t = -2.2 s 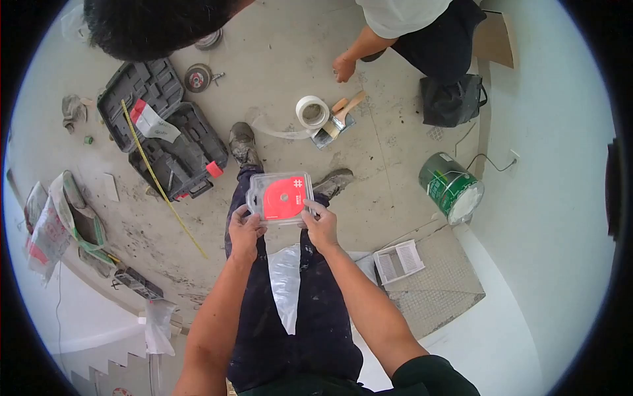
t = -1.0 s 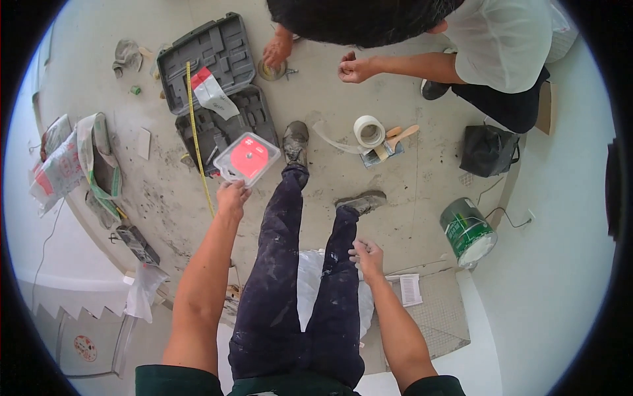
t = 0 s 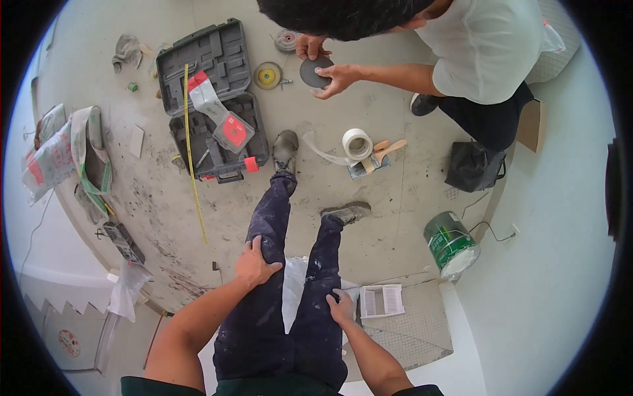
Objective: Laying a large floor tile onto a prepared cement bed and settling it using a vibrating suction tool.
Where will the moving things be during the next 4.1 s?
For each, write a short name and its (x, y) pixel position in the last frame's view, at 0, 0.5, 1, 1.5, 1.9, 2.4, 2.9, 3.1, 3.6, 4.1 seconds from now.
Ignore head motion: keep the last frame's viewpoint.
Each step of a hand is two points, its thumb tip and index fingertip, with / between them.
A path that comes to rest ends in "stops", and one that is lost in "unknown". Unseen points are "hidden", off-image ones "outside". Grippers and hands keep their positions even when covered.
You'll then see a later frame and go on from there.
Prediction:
left hand: (280, 267)/(257, 237) (279, 267)/(255, 237) (278, 266)/(255, 237) (279, 266)/(256, 237) (278, 266)/(255, 237) (277, 264)/(255, 235) (271, 259)/(249, 227) (270, 260)/(248, 229) (246, 277)/(236, 262) (196, 302)/(194, 294)
right hand: (328, 296)/(335, 290) (328, 296)/(335, 290) (328, 295)/(335, 290) (328, 296)/(335, 290) (328, 296)/(336, 290) (328, 295)/(336, 289) (336, 292)/(347, 286) (327, 290)/(338, 281) (320, 307)/(321, 302) (437, 332)/(435, 328)

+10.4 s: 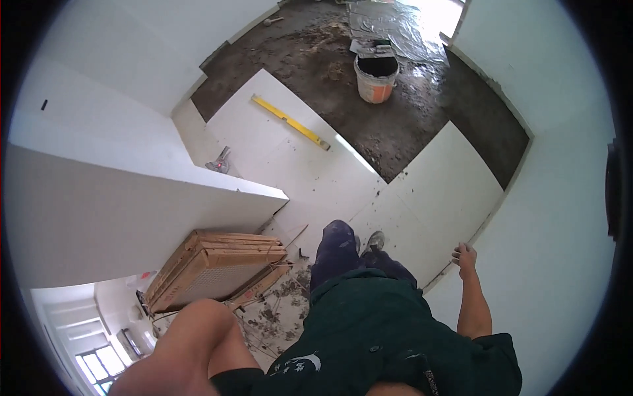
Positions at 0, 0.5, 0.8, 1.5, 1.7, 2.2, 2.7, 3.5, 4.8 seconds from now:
right hand: (461, 243)/(459, 243) (455, 215)/(452, 219) (459, 192)/(455, 197) (471, 71)/(471, 76) (458, 63)/(459, 68) (456, 61)/(456, 73) (456, 55)/(456, 67) (456, 47)/(458, 59) (455, 42)/(462, 53)

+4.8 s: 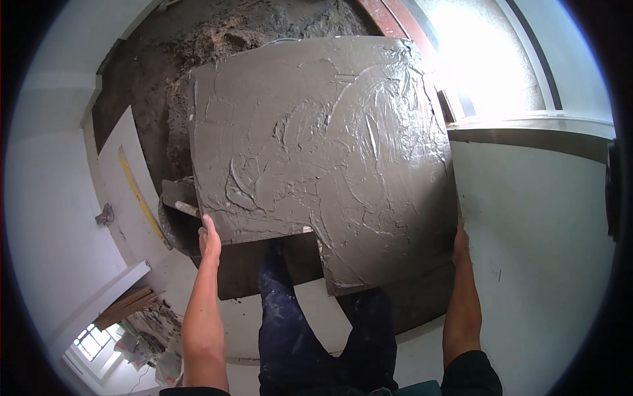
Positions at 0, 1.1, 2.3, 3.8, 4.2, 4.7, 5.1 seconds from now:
large notched white floor tile: (326, 158) (319, 160) (369, 163) (332, 119) (335, 107) (325, 124) (261, 169)
left hand: (206, 215)/(204, 228) (205, 221)/(206, 244) (148, 210)/(161, 203) (189, 169)/(182, 163) (195, 160)/(190, 156) (170, 175)/(171, 169) (124, 228)/(121, 221)
right hand: (463, 217)/(462, 225) (497, 202)/(499, 220) (585, 145)/(553, 138) (487, 99)/(496, 89) (467, 74)/(465, 73) (458, 79)/(454, 78) (454, 74)/(448, 75)

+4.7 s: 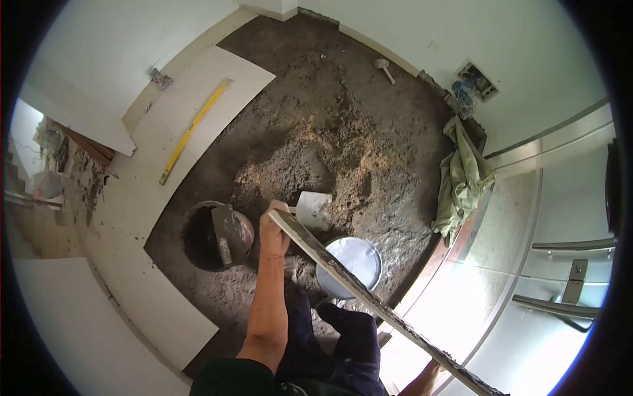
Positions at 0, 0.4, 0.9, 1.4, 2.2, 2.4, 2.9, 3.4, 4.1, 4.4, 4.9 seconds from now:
large notched white floor tile: (371, 300) (322, 287) (245, 176) (275, 29) outside outside outside (262, 0) (269, 38) (268, 46) (270, 51)
left hand: (283, 216)/(285, 212) (212, 184)/(217, 177) (148, 66)/(152, 57) outside outside outside outside outside (234, 24)/(231, 28) (239, 33)/(234, 38) (241, 40)/(237, 43)
right hand: (456, 338)/(454, 336) (462, 337)/(458, 334) (486, 246)/(478, 244) (461, 111)/(453, 113) (399, 15)/(393, 18) (392, 13)/(386, 17) (361, 8)/(356, 11) (338, 33)/(335, 37) (324, 59)/(321, 66) (319, 62)/(316, 71) (315, 64)/(314, 73)

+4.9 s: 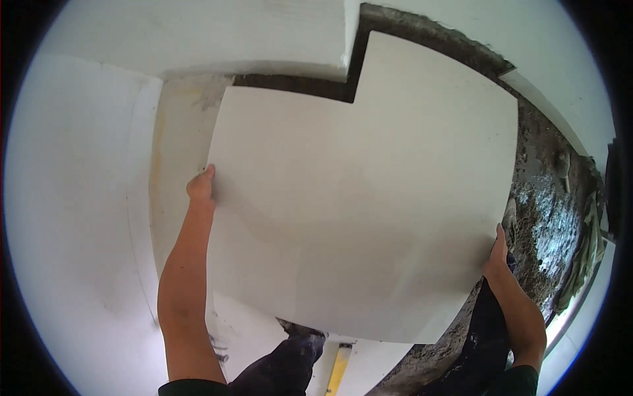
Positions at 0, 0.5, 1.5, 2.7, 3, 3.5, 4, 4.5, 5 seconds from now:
large notched white floor tile: (356, 198) (357, 192) (353, 183) (351, 182) (352, 180) (374, 176) (361, 178) (360, 195) (354, 180)
left hand: (213, 164)/(209, 169) (219, 153)/(213, 158) (219, 146)/(215, 152) (213, 150)/(210, 154) (212, 155)/(209, 158) (206, 153)/(206, 155) (207, 155)/(205, 157) (202, 148)/(207, 148) (202, 150)/(207, 149)
right hand: (497, 224)/(484, 226) (499, 210)/(484, 208) (495, 197)/(480, 198) (492, 193)/(478, 196) (492, 190)/(479, 193) (489, 188)/(484, 203) (485, 189)/(479, 198) (484, 187)/(483, 194) (471, 226)/(472, 238)

